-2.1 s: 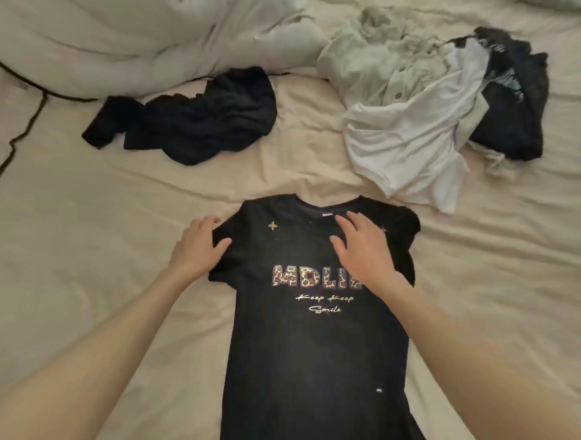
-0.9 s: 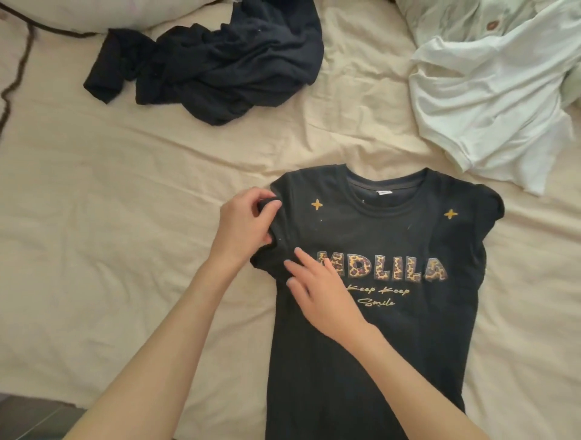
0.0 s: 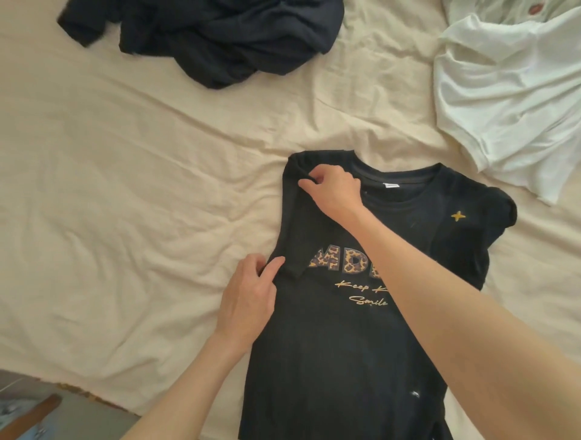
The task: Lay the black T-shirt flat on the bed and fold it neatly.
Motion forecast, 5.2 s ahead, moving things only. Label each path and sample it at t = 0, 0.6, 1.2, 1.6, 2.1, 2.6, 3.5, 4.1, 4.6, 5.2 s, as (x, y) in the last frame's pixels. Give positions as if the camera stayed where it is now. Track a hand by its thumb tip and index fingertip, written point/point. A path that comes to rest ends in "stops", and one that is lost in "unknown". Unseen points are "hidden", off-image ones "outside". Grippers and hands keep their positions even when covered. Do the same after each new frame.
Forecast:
black printed T-shirt: (363, 304) (362, 312) (382, 316) (390, 317) (380, 312) (398, 319) (360, 310) (357, 309) (369, 327) (382, 407)
left hand: (261, 286)/(274, 260) (374, 293)/(381, 258) (408, 278)/(419, 243) (456, 266)/(468, 237) (456, 268)/(480, 239) (502, 214)/(475, 208) (434, 250)/(447, 224) (257, 396)/(247, 362) outside/(257, 433) outside
right hand: (303, 174)/(307, 175) (483, 269)/(465, 270) (534, 280)/(523, 276) (537, 241)/(529, 251) (556, 249)/(553, 249) (531, 262)/(529, 240) (445, 335)/(454, 301) outside outside outside

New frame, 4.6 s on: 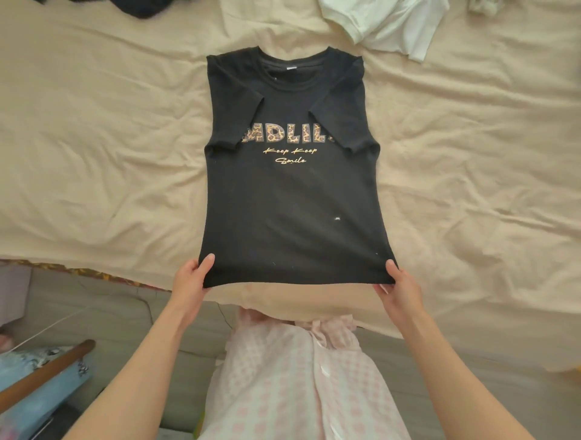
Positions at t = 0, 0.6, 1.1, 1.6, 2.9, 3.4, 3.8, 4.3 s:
black printed T-shirt: (293, 177) (298, 212) (305, 152) (306, 153) (349, 169) (352, 176) (349, 179) (355, 179)
left hand: (214, 257)/(220, 257) (198, 266)/(198, 269) (212, 178)/(215, 177) (226, 182)/(220, 184) (386, 223)/(383, 202) (304, 243)/(320, 222) (304, 233)/(317, 218) (321, 188)/(326, 185)
right hand: (383, 263)/(379, 261) (407, 276)/(407, 279) (400, 171)/(396, 169) (376, 187)/(378, 188) (420, 214)/(405, 217) (399, 215)/(402, 204) (380, 214)/(377, 216) (416, 184)/(411, 190)

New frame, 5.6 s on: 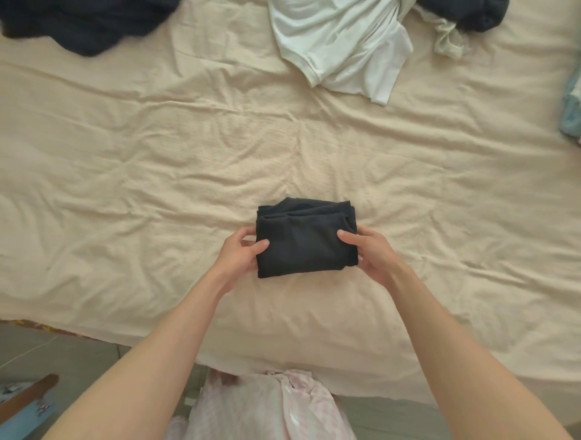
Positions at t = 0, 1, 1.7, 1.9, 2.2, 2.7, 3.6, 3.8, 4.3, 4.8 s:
black printed T-shirt: (306, 239) (402, 434) outside outside outside outside (575, 200) (573, 195) stops
left hand: (267, 240)/(265, 231) outside outside outside outside outside outside outside outside outside
right hand: (336, 232)/(334, 226) outside outside outside outside outside outside outside outside outside

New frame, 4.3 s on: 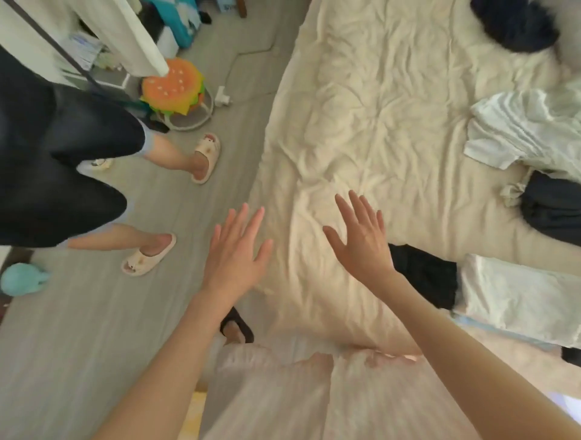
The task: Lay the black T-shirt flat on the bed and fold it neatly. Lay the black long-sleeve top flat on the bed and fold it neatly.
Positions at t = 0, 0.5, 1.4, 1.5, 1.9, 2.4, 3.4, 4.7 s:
black long-sleeve top: (515, 23) (515, 23) (515, 23) (515, 23) (515, 23) (515, 23) (473, 10) (370, 34)
left hand: (268, 238)/(259, 202) (149, 168)/(152, 136) outside outside outside outside outside/(426, 4) (361, 2)/(373, 5)
right hand: (326, 225)/(339, 194) (201, 152)/(228, 125) outside outside outside (406, 33)/(436, 43) (432, 28)/(433, 42) (378, 15)/(387, 24)

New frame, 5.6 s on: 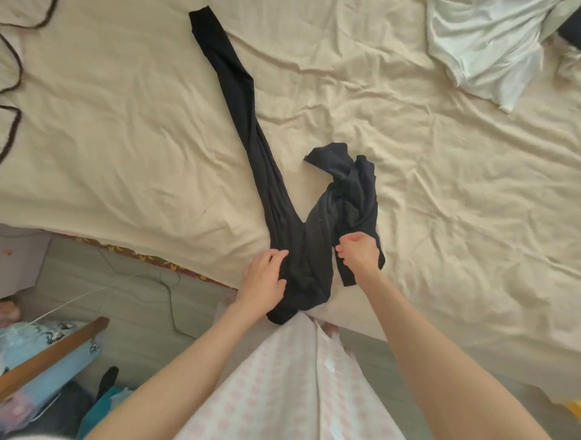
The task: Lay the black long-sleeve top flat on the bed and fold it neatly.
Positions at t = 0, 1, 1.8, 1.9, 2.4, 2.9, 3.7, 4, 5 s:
black long-sleeve top: (313, 231) (318, 238) (382, 324) (398, 340) hidden hidden hidden hidden hidden
left hand: (285, 275)/(285, 245) (289, 312)/(275, 285) (357, 328)/(353, 319) (369, 332)/(358, 315) unknown
right hand: (347, 242)/(341, 247) (335, 291)/(330, 285) (372, 388)/(370, 352) (400, 367)/(398, 365) unknown

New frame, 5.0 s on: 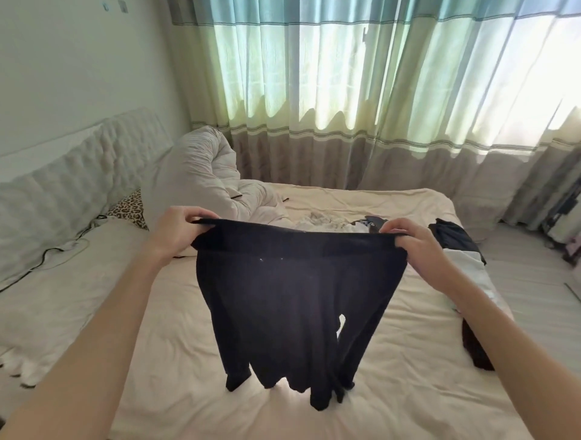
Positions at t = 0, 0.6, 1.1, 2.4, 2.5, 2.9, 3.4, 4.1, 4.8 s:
black long-sleeve top: (290, 304) (310, 309) (337, 353) (339, 357) (333, 345) (321, 344) (316, 346) (311, 346) (300, 347)
left hand: (213, 224)/(219, 218) (227, 243)/(225, 241) (199, 298)/(210, 294) (274, 278)/(265, 282) (276, 275)/(267, 280) (279, 282)/(271, 283) (264, 312)/(257, 312) (223, 333)/(223, 339) (213, 381)/(215, 370)
right hand: (394, 245)/(380, 235) (411, 237)/(400, 229) (424, 272)/(448, 304) (372, 277)/(392, 283) (363, 273)/(381, 278) (354, 285)/(365, 290) (313, 326)/(314, 319) (300, 348)/(301, 332) (238, 337)/(235, 353)

